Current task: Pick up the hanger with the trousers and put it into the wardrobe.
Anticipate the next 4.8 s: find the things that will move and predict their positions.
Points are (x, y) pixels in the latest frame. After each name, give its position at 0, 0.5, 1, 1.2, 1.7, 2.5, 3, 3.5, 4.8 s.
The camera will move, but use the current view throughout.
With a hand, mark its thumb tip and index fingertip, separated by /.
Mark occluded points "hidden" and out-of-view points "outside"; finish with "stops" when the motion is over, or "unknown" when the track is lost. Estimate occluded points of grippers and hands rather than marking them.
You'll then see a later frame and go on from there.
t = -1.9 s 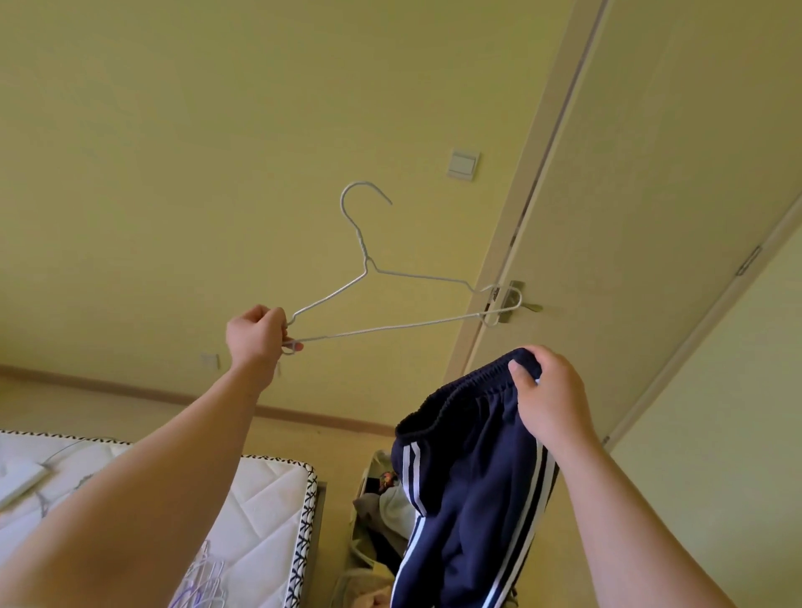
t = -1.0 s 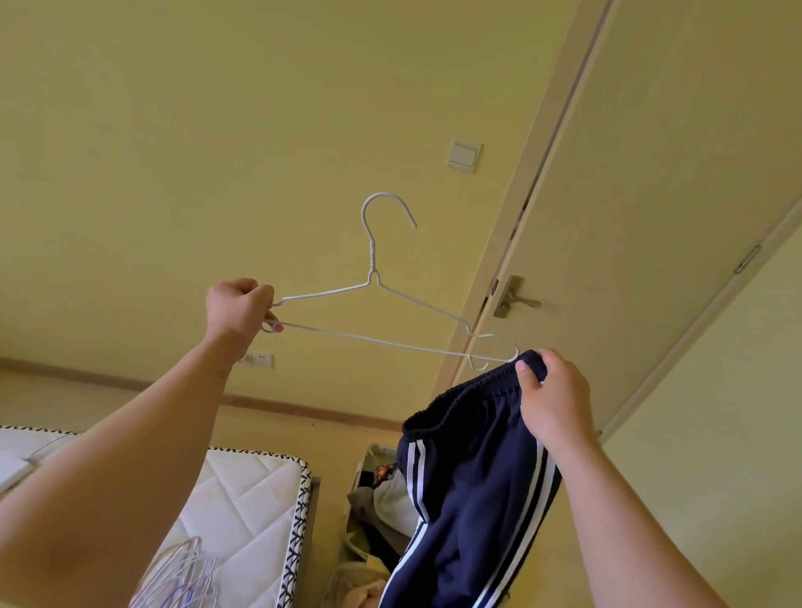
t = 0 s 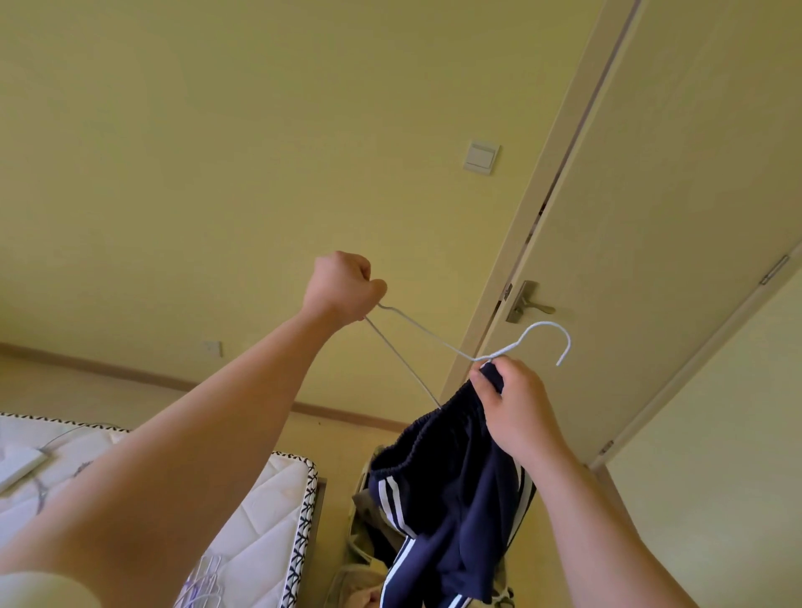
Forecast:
white wire hanger: (469, 364) (491, 347) (505, 357) (492, 373) (464, 416) (502, 355) (537, 353) (541, 353) (695, 429)
navy trousers with white stripes: (449, 499) (458, 496) (463, 507) (445, 502) (429, 490) (453, 456) (496, 420) (510, 416) outside
left hand: (366, 290)/(358, 295) (351, 287)/(337, 298) (381, 416)/(411, 428) (373, 395)/(393, 377) (336, 328)/(371, 342) (443, 340)/(421, 338) (482, 358)/(453, 353) (510, 348)/(479, 352) (622, 409)/(540, 400)
right hand: (475, 369)/(478, 380) (500, 351)/(496, 366) (511, 359)/(507, 379) (497, 375)/(498, 403) (459, 411)/(480, 445) (561, 394)/(550, 398) (577, 385)/(579, 401) (594, 403)/(576, 393) (764, 554)/(741, 557)

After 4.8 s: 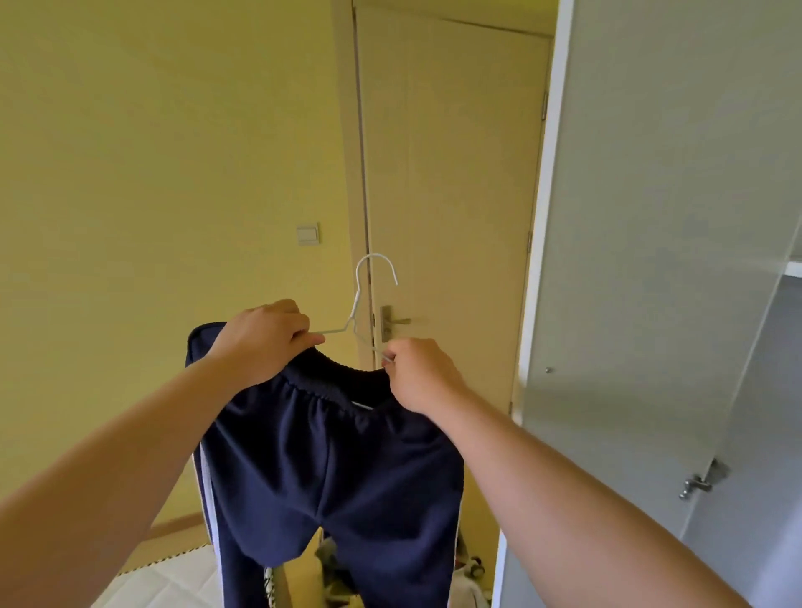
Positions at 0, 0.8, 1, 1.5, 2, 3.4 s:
white wire hanger: (351, 328) (619, 432) outside outside outside hidden
navy trousers with white stripes: (332, 476) outside outside outside outside hidden
left hand: (321, 332)/(294, 344) (556, 462)/(528, 466) (784, 557)/(741, 561) outside unknown
right hand: (393, 364)/(387, 369) (720, 509)/(739, 516) outside outside unknown

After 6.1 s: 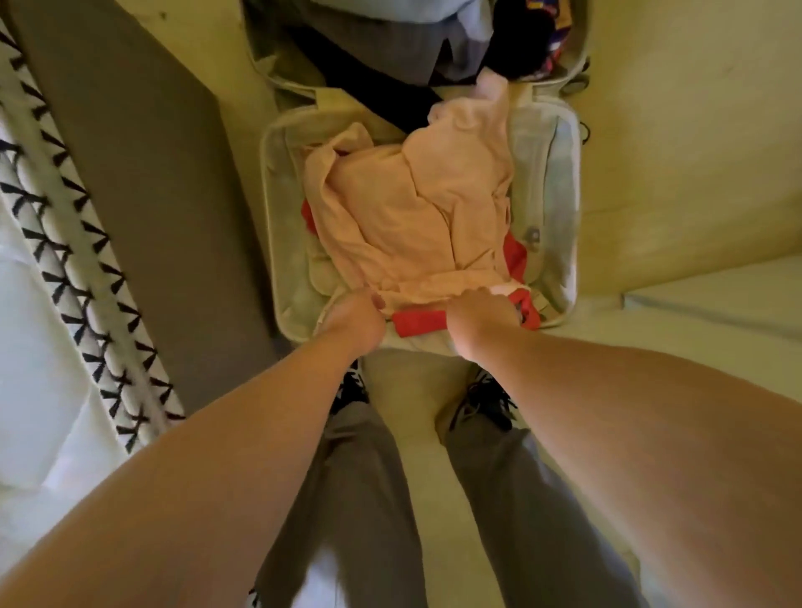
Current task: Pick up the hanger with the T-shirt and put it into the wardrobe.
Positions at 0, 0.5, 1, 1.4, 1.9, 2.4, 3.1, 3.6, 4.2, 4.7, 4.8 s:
pink printed T-shirt: (414, 207) (413, 211) (420, 184) outside hidden hidden hidden hidden hidden hidden hidden
left hand: (371, 310)/(379, 304) (399, 305)/(400, 310) (371, 203)/(366, 198) unknown
right hand: (470, 321)/(461, 323) (468, 305)/(463, 295) (479, 222)/(475, 207) outside unknown

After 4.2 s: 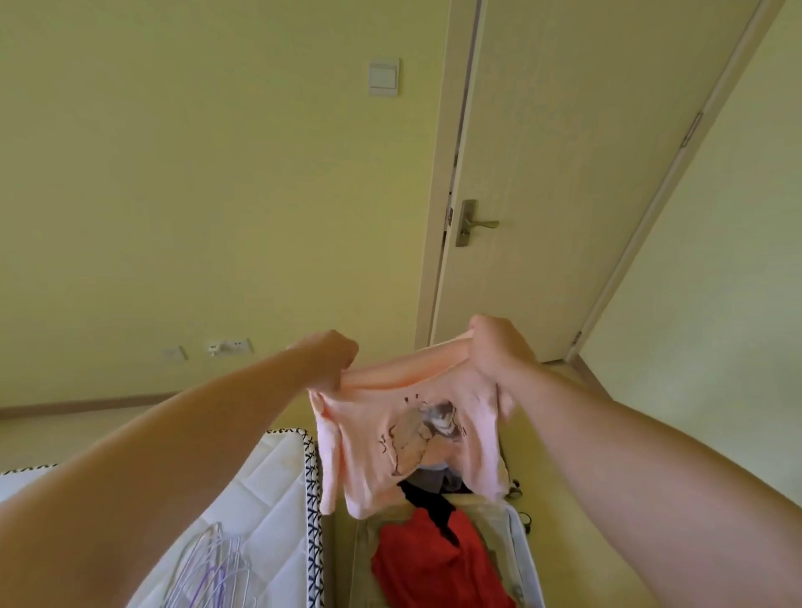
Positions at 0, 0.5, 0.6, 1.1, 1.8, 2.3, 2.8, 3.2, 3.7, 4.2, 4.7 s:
pink printed T-shirt: (414, 432) (374, 471) (363, 483) (252, 564) outside outside outside outside (291, 584) (351, 526) (391, 477)
white wire hanger: hidden hidden hidden hidden outside outside outside outside (270, 462) (374, 411) (433, 367)
left hand: (335, 367)/(344, 362) (283, 394)/(307, 399) (264, 410)/(291, 414) (190, 567)/(203, 603) outside outside outside outside (270, 477)/(268, 478) (344, 441)/(352, 423) (319, 445)/(326, 456)
right hand: (488, 338)/(476, 334) (457, 368)/(449, 373) (428, 376)/(422, 382) (271, 465)/(281, 483) (226, 598)/outside outside (241, 602)/(237, 607) (276, 548)/(253, 552) (254, 454)/(305, 479) (374, 401)/(376, 420) (452, 351)/(435, 359)

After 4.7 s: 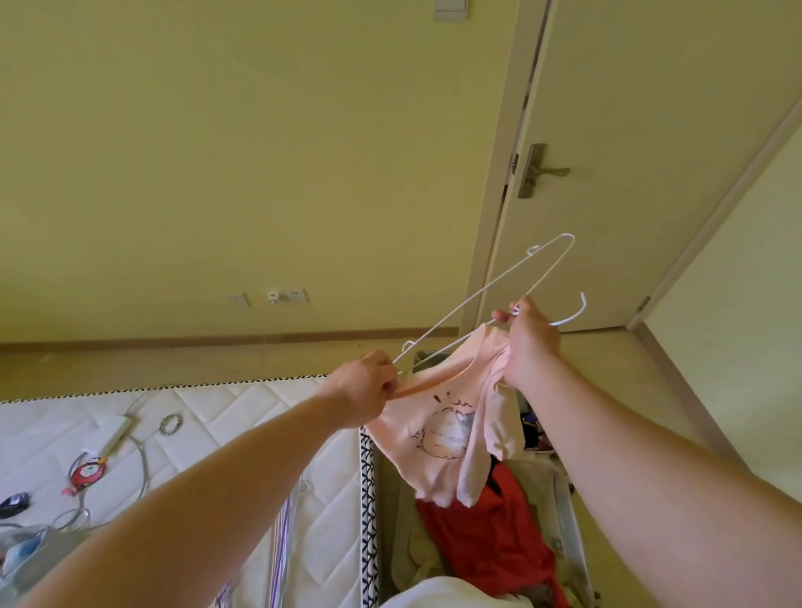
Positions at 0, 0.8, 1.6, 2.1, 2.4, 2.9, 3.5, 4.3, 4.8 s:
pink printed T-shirt: (451, 420) (420, 419) (412, 406) (419, 404) (440, 418) (441, 402) (436, 397) (435, 389) (485, 398)
white wire hanger: (499, 316) (438, 304) (459, 330) (485, 345) (470, 333) (438, 296) (441, 301) (463, 285) (501, 259)
left hand: (380, 384)/(387, 395) (348, 359)/(358, 359) (340, 345)/(351, 339) (330, 322)/(361, 310) (393, 340)/(402, 342) (382, 301)/(381, 319) (365, 304)/(392, 302) (417, 273)/(418, 282) (453, 240)/(458, 243)
right hand: (520, 300)/(501, 308) (445, 302)/(436, 310) (471, 311)/(461, 336) (488, 318)/(488, 349) (462, 308)/(474, 344) (531, 346)/(529, 329) (480, 316)/(486, 332) (509, 311)/(505, 318) (549, 305)/(538, 310)

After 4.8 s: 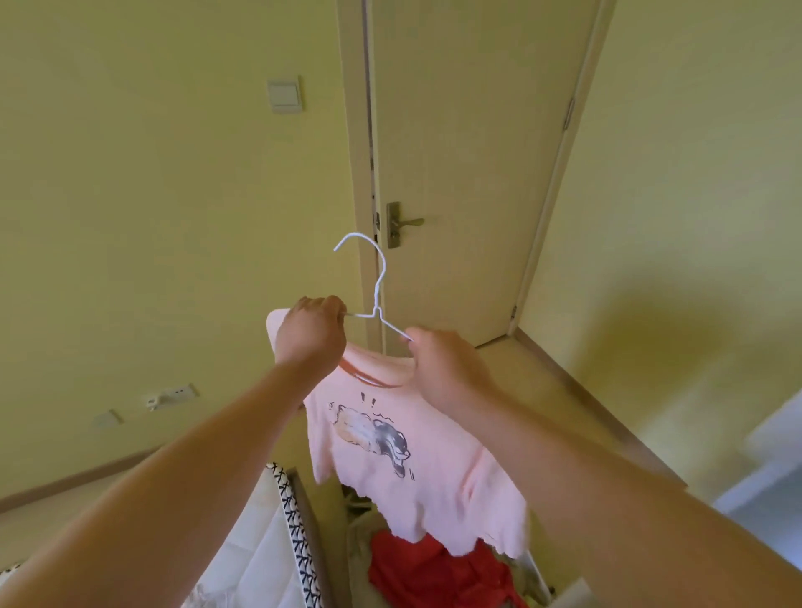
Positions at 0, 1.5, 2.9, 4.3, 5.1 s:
pink printed T-shirt: (395, 445) outside outside hidden hidden
left hand: (331, 307)/(338, 308) outside unknown
right hand: (424, 347)/(416, 354) outside unknown

